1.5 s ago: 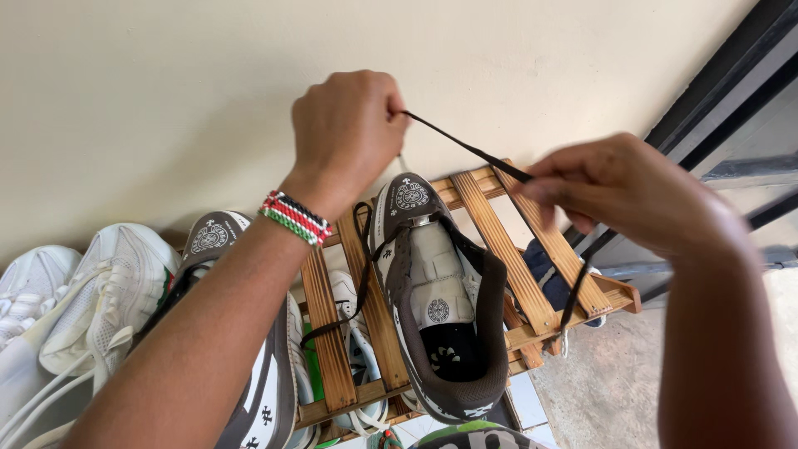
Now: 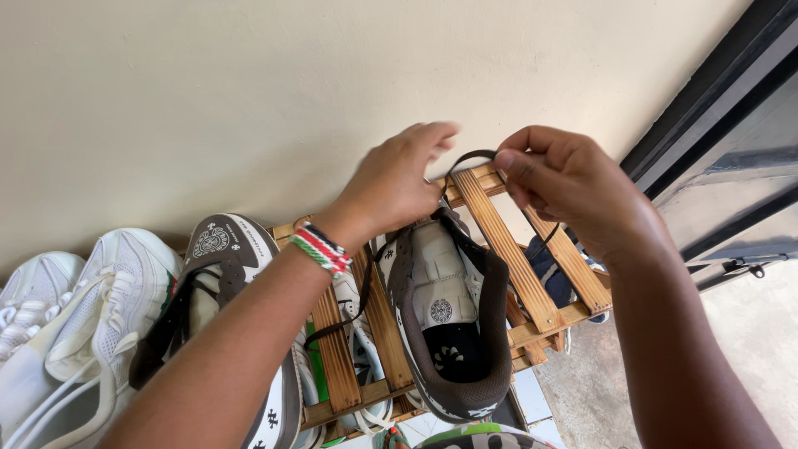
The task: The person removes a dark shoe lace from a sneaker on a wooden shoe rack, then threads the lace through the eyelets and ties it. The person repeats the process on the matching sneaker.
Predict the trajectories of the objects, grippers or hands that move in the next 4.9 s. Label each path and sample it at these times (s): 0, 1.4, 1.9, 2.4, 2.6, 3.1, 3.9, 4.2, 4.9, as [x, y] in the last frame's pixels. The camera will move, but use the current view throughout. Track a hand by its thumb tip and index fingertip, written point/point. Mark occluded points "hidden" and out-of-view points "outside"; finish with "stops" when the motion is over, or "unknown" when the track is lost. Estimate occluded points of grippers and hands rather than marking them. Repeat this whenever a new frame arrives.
dark brown shoelace: [474, 155] [453, 197] [450, 198] [443, 184] [440, 186] [441, 185] [437, 195] [448, 192] [461, 255]
left hand: [457, 179]/[466, 132] [435, 216]/[438, 211] [435, 218]/[429, 202] [432, 216]/[426, 208] [437, 216]/[422, 208] [433, 209]/[423, 206] [417, 182]/[410, 187] [442, 228]/[421, 223] [446, 313]/[418, 310]
right hand: [500, 153]/[493, 174] [474, 202]/[468, 196] [459, 203]/[451, 189] [453, 204]/[449, 198] [447, 206]/[441, 200] [450, 205]/[448, 208] [458, 225]/[453, 221] [456, 217]/[455, 220] [458, 218]/[463, 186]

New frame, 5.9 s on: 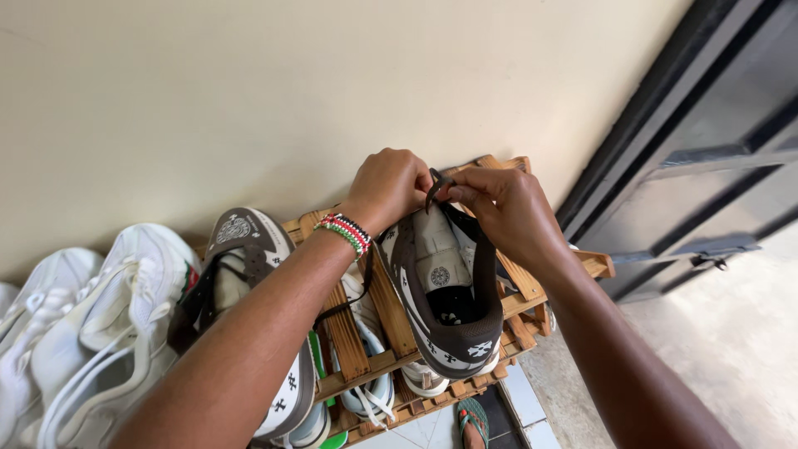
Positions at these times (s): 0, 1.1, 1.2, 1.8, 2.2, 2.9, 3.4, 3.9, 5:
dark brown shoelace: [435, 186] [439, 199] [439, 199] [494, 161] [439, 196] [467, 193] [470, 120] [460, 201] [335, 158]
left hand: [426, 199]/[422, 195] [424, 202]/[423, 196] [423, 203]/[424, 196] [424, 200]/[424, 193] [425, 199]/[425, 192] [424, 200]/[425, 191] [419, 190]/[423, 191] [419, 201]/[408, 198] [294, 121]/[297, 155]
right hand: [452, 190]/[440, 183] [449, 212]/[452, 195] [448, 219]/[453, 205] [568, 103]/[581, 121] [448, 206]/[454, 189] [501, 180]/[506, 191] [500, 39]/[497, 38] [458, 182]/[472, 182] [421, 193]/[415, 196]

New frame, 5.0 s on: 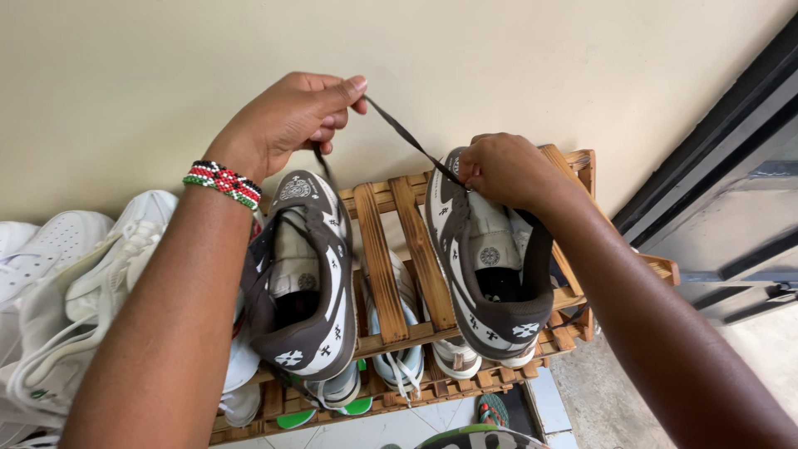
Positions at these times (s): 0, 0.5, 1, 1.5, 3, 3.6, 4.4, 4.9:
dark brown shoelace: [399, 128] [445, 124] [441, 116] [432, 139] [449, 127] [435, 159] [460, 153] [466, 153]
left hand: [367, 87]/[363, 122] [402, 122]/[398, 154] [404, 117]/[402, 156] [416, 130]/[427, 149] [447, 137]/[445, 150] [442, 170]/[438, 173] [456, 186]/[439, 194] [455, 184]/[436, 191]
right hand: [472, 176]/[466, 178] [485, 127]/[474, 139] [478, 121]/[473, 130] [443, 141]/[441, 159] [471, 144]/[470, 158] [484, 166]/[483, 162] [482, 171]/[483, 164] [484, 182]/[486, 174]

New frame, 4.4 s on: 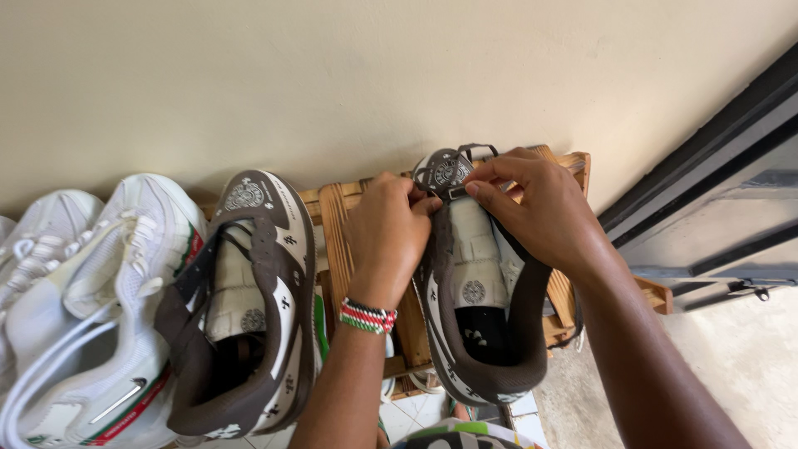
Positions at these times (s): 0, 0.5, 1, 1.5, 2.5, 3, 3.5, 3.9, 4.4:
dark brown shoelace: [446, 160] [453, 160] [465, 152] [472, 149] [465, 148] [463, 147] [594, 180] [509, 196] [499, 183]
left hand: [439, 198]/[419, 205] [437, 196]/[415, 202] [457, 215]/[424, 212] [441, 194]/[436, 194] [456, 203]/[424, 208] [440, 200]/[415, 190] [439, 204]/[402, 186] [448, 202]/[430, 223] [447, 203]/[427, 227]
right hand: [470, 186]/[472, 177] [471, 198]/[475, 189] [474, 218]/[463, 205] [487, 224]/[464, 218] [455, 202]/[462, 199] [462, 212]/[457, 202] [765, 129]/[730, 151] [508, 177]/[510, 148] [529, 177]/[534, 169]

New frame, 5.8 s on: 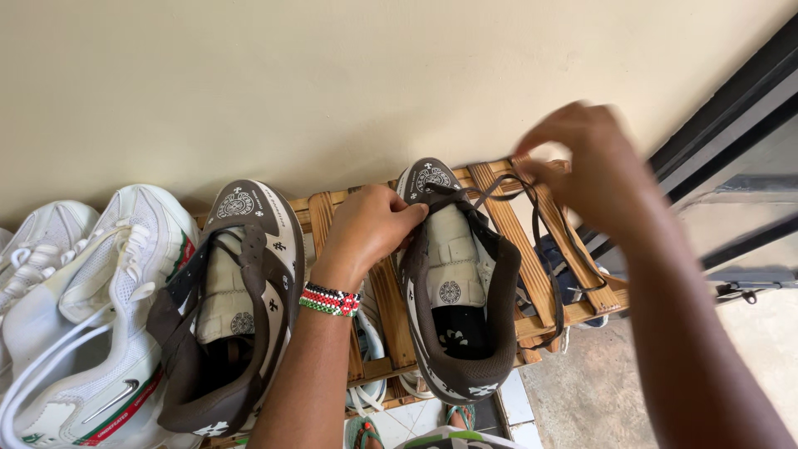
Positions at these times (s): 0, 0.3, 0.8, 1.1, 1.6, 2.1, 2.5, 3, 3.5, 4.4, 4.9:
dark brown shoelace: [505, 183] [443, 194] [467, 204] [495, 189] [462, 201] [480, 149] [427, 45] [417, 55] [415, 83] [426, 104] [437, 97]
brown and white sneaker: [455, 282] [455, 282] [453, 283] [454, 283] [452, 284] [451, 291] [452, 298] stops
left hand: [424, 209]/[406, 230] [425, 208]/[406, 226] [422, 210]/[404, 225] [421, 211]/[404, 229] [421, 208]/[406, 216] [459, 204]/[449, 181] [401, 24]/[431, 56] [369, 78]/[398, 64] [443, 117]/[438, 109] [452, 88]/[451, 107] [452, 109]/[450, 146]
right hand: [517, 168]/[517, 155] [447, 201]/[467, 197] [479, 190]/[487, 198] [533, 152]/[528, 180] [472, 208]/[478, 220] [480, 116]/[477, 135] [449, 73]/[447, 86] [453, 107]/[451, 117] [441, 70]/[419, 90] [467, 76]/[452, 126] [480, 78]/[450, 128]

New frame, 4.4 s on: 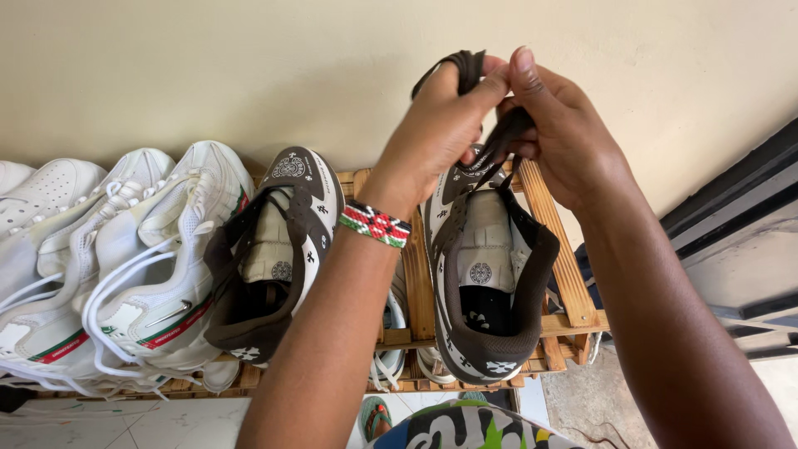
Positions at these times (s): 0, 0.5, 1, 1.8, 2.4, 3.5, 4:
dark brown shoelace: [480, 87] [491, 81] [460, 114] [394, 167] [300, 109] [366, 184] [398, 170]
left hand: [507, 72]/[503, 92] [505, 93]/[498, 129] [422, 54]/[426, 65] [380, 98]/[389, 88] outside/[81, 32] [476, 173]/[495, 147] [495, 187]/[504, 154]
right hand: [523, 63]/[503, 110] [536, 65]/[500, 112] [522, 98]/[507, 113] [382, 138]/[379, 145] [447, 126]/[450, 138] [500, 146]/[493, 169] [506, 122]/[503, 158]

